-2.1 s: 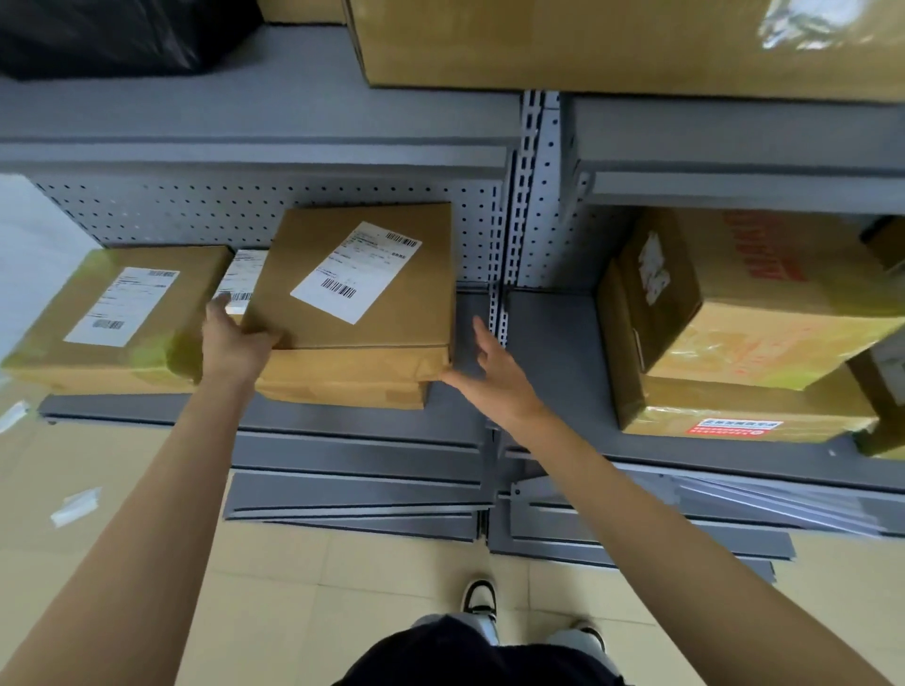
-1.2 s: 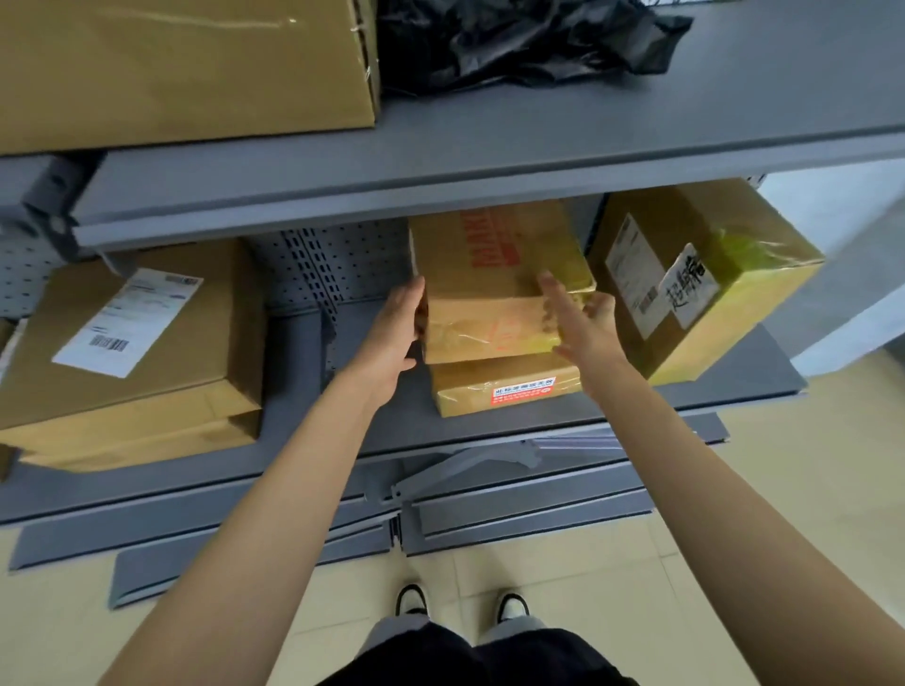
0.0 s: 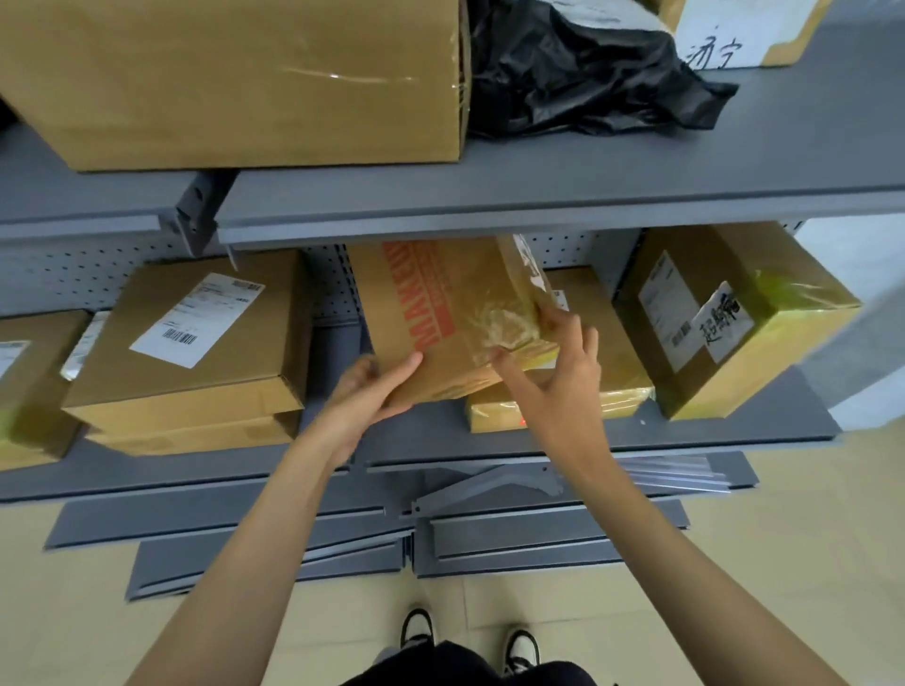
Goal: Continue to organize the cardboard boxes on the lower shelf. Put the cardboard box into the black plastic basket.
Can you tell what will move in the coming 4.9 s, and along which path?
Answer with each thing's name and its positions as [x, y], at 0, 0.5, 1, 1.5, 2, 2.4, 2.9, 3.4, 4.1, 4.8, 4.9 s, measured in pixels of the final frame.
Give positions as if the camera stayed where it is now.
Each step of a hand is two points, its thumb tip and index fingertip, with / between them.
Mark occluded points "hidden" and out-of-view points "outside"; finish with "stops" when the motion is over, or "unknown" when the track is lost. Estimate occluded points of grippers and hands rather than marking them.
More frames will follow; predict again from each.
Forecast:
cardboard box with red print: [450, 314] [426, 335] [397, 351] [416, 400] [409, 388] [455, 395] [629, 494] outside hidden hidden hidden
left hand: [422, 357]/[410, 350] [373, 344]/[365, 347] [313, 371]/[342, 357] [301, 377]/[318, 379] [348, 362]/[354, 324] [398, 373]/[405, 305] [610, 397]/[617, 386] [760, 637]/[783, 577] unknown
right hand: [490, 350]/[533, 306] [453, 426]/[489, 388] [527, 355]/[496, 360] [526, 349]/[489, 344] [496, 381]/[502, 357] [550, 348]/[558, 335] [794, 496]/[729, 484] outside unknown

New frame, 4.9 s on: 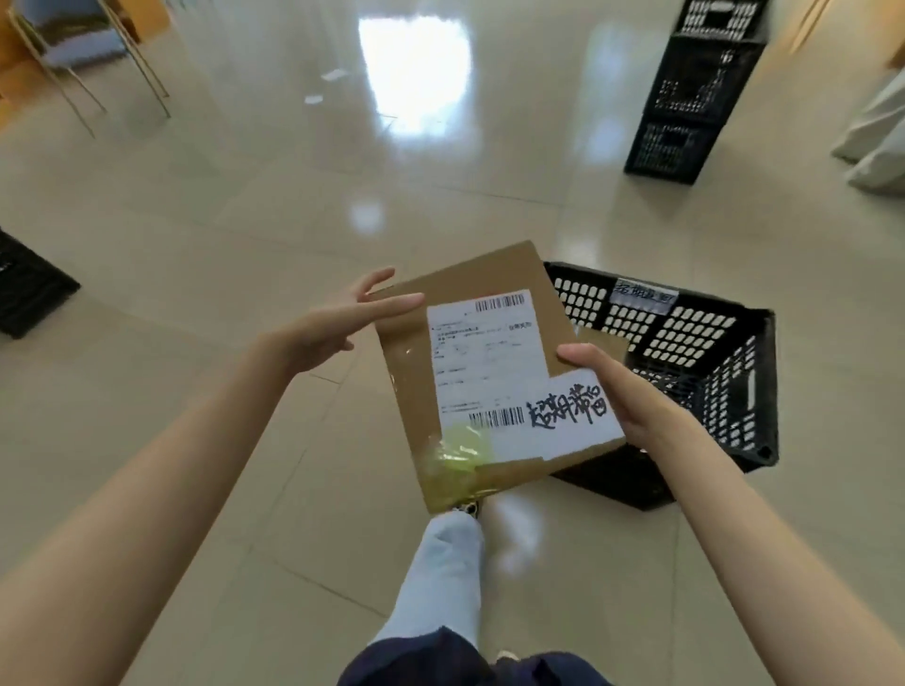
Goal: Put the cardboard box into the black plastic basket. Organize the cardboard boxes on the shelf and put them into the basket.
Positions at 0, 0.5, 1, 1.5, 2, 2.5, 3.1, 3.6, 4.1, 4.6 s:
cardboard box with red print: [495, 375] [638, 265] [719, 307] [692, 354] [682, 369] [686, 347] [686, 347] hidden hidden hidden
left hand: [423, 301]/[409, 268] [611, 241]/[608, 225] [696, 292]/[679, 277] [677, 356]/[652, 345] [662, 379]/[640, 356] [653, 332]/[632, 307] [454, 417]/[391, 406] outside unknown
right hand: [551, 360]/[534, 367] [675, 266]/[695, 271] [749, 304]/[777, 319] [705, 363]/[745, 356] [684, 381]/[723, 365] [686, 334]/[736, 317] [466, 360]/[462, 304] outside unknown

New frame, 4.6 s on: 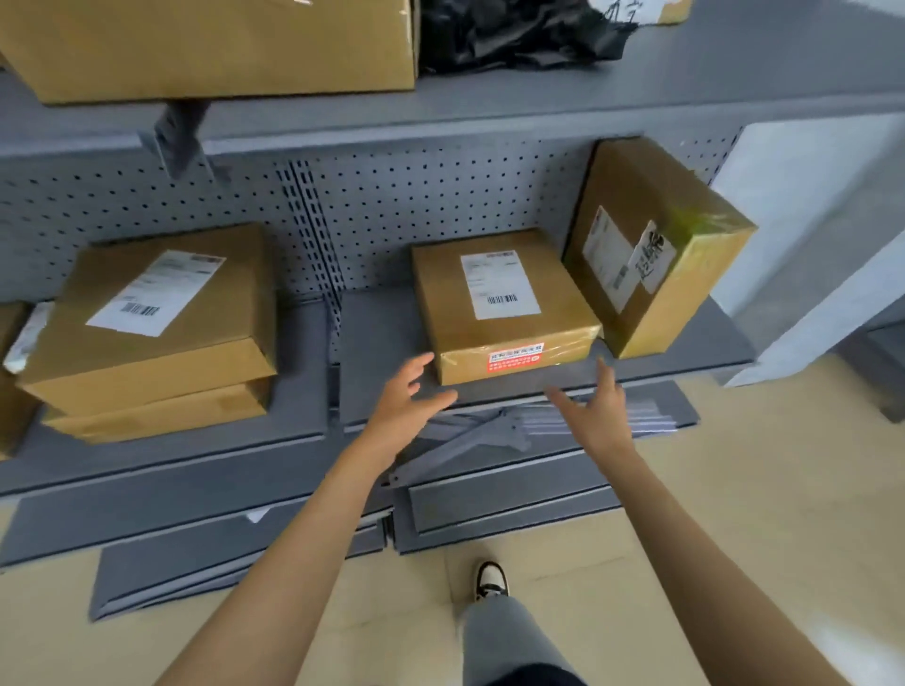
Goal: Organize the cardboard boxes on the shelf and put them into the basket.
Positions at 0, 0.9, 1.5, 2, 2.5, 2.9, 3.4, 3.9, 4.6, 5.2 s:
flat cardboard box with red sticker: [502, 304] [489, 299] [423, 303] [404, 312] [398, 314] [398, 314] [398, 314] [398, 314] hidden hidden
square cardboard box with yellow tape and handwritten sticker: [653, 243] [653, 243] [653, 243] [653, 243] [653, 252] [609, 273] [586, 286] [682, 362] outside hidden
left hand: [457, 388]/[433, 347] [443, 357]/[420, 335] [366, 365]/[347, 340] [384, 341]/[342, 303] [605, 322]/[579, 279] [594, 282]/[519, 264] [546, 324]/[480, 275] [629, 381]/[610, 305] outside unknown
right hand: [545, 386]/[595, 355] [528, 349]/[566, 305] [468, 347]/[508, 301] [472, 338]/[490, 303] [662, 236]/[708, 197] [704, 250]/[708, 239] [682, 311]/[675, 298] [724, 449]/[779, 405] outside unknown

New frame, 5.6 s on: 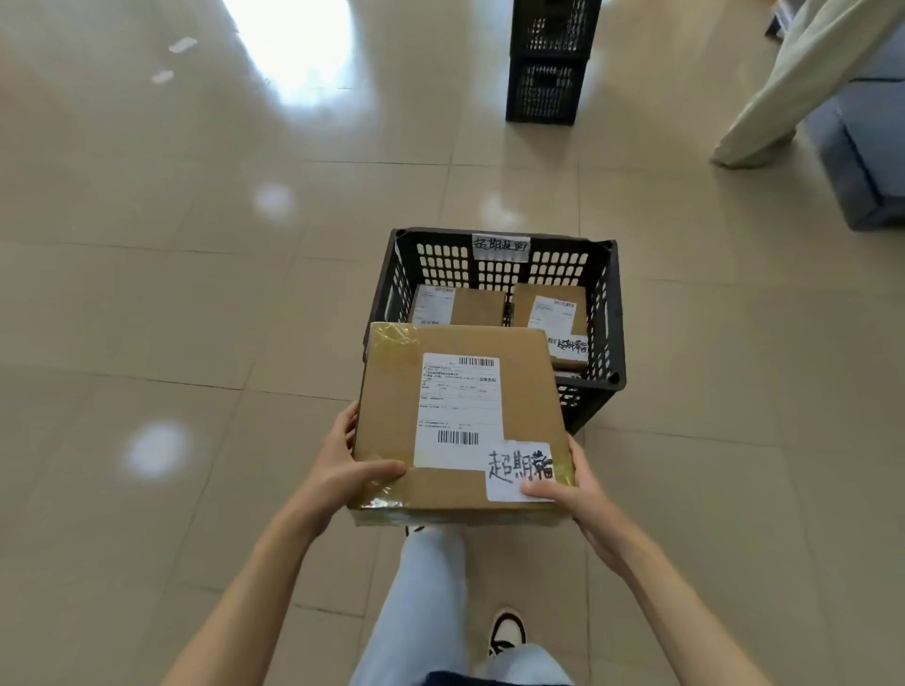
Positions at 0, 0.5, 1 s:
square cardboard box with yellow tape and handwritten sticker: [460, 421] [456, 294] [455, 310]
left hand: [406, 472]/[370, 398] [420, 309]/[400, 282] [421, 329]/[406, 297]
right hand: [517, 498]/[542, 428] [483, 318]/[518, 300] [477, 352]/[503, 325]

